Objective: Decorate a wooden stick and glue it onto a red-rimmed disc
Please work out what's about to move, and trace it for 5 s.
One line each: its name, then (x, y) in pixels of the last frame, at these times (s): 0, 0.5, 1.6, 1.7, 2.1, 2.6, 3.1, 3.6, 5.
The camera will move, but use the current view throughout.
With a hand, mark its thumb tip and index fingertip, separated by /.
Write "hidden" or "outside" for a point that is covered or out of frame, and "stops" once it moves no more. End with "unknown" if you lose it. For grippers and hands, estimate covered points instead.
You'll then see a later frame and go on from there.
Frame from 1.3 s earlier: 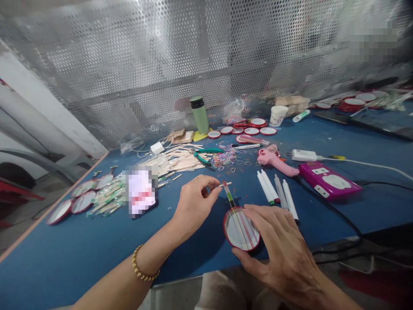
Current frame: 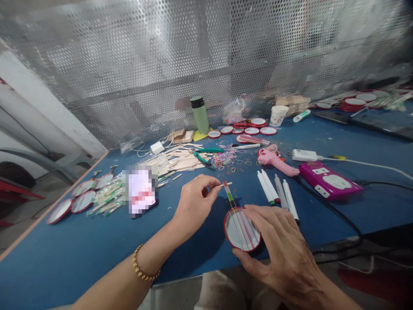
red-rimmed disc with decorated stick: (243, 229) (243, 229) (245, 220) (243, 217) (239, 212) (239, 212) (236, 218) stops
left hand: (218, 186)/(221, 188) (218, 186)/(220, 184) (227, 208)/(222, 221) (228, 210)/(225, 223) (231, 206)/(223, 223) (226, 193)/(222, 207) (216, 172)/(218, 175) (218, 176)/(219, 174) (217, 176)/(219, 178)
right hand: (239, 240)/(242, 213) (239, 240)/(243, 214) (239, 230)/(247, 204) (237, 226)/(245, 200) (232, 221)/(242, 195) (232, 222)/(242, 196) (231, 230)/(238, 202) stops

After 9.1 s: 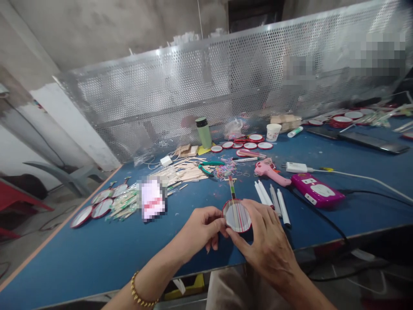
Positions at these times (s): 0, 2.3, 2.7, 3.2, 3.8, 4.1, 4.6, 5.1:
red-rimmed disc with decorated stick: (237, 216) (106, 198) (111, 195) (117, 190) stops
left hand: (230, 219)/(228, 226) (108, 189)/(104, 186) unknown
right hand: (231, 225)/(240, 202) (236, 229)/(237, 211) (236, 229)/(235, 214) (235, 229)/(236, 215) (235, 227)/(236, 215) (237, 226)/(236, 215) (238, 225)/(236, 218) (239, 226)/(234, 220)

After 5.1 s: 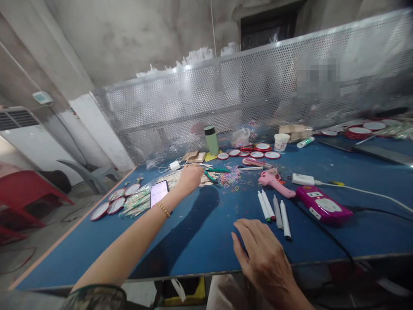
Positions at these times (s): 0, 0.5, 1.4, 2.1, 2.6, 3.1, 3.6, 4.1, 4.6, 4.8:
red-rimmed white disc: (223, 156) (225, 155) (236, 186) (216, 187) (220, 201) (220, 203) (221, 204) (223, 208) (215, 208) (212, 209)
small rubber band: hidden hidden hidden hidden hidden hidden hidden (220, 185) (216, 193) (217, 195)
left hand: (203, 172)/(203, 176) (227, 160)/(224, 155) (226, 191)/(228, 193) (216, 190)/(214, 192) (215, 201)/(215, 201) (214, 202)/(215, 204) (216, 202)/(217, 203) (223, 197)/(221, 191) (220, 198)/(216, 197) (221, 198)/(216, 197)
right hand: (236, 232)/(232, 226) (238, 231)/(233, 225) (252, 207)/(247, 205) (226, 170)/(231, 176) (233, 179)/(233, 183) (238, 178)/(238, 181) (236, 184)/(234, 185) (221, 187)/(223, 187) (220, 193)/(219, 196) (223, 192)/(219, 194)

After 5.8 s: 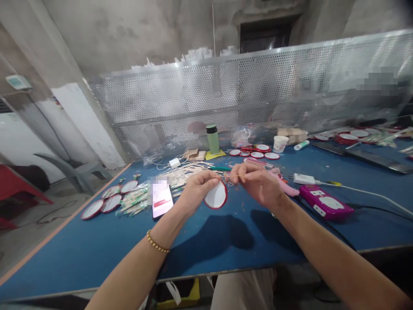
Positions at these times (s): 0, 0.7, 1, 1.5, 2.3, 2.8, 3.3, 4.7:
red-rimmed white disc: (216, 194) (206, 179) (215, 181) (219, 180) (217, 181) (219, 180) (216, 175) (225, 200)
left hand: (223, 180)/(220, 182) (197, 172)/(201, 166) (209, 175)/(213, 171) (213, 173)/(215, 174) (210, 173)/(205, 178) (212, 170)/(212, 175) (212, 177)/(211, 184) (218, 195)/(217, 202)
right hand: (238, 177)/(243, 183) (209, 191)/(209, 196) (216, 185)/(218, 190) (222, 182)/(223, 188) (220, 183)/(222, 190) (221, 184)/(223, 188) (219, 178)/(218, 182) (249, 163)/(247, 166)

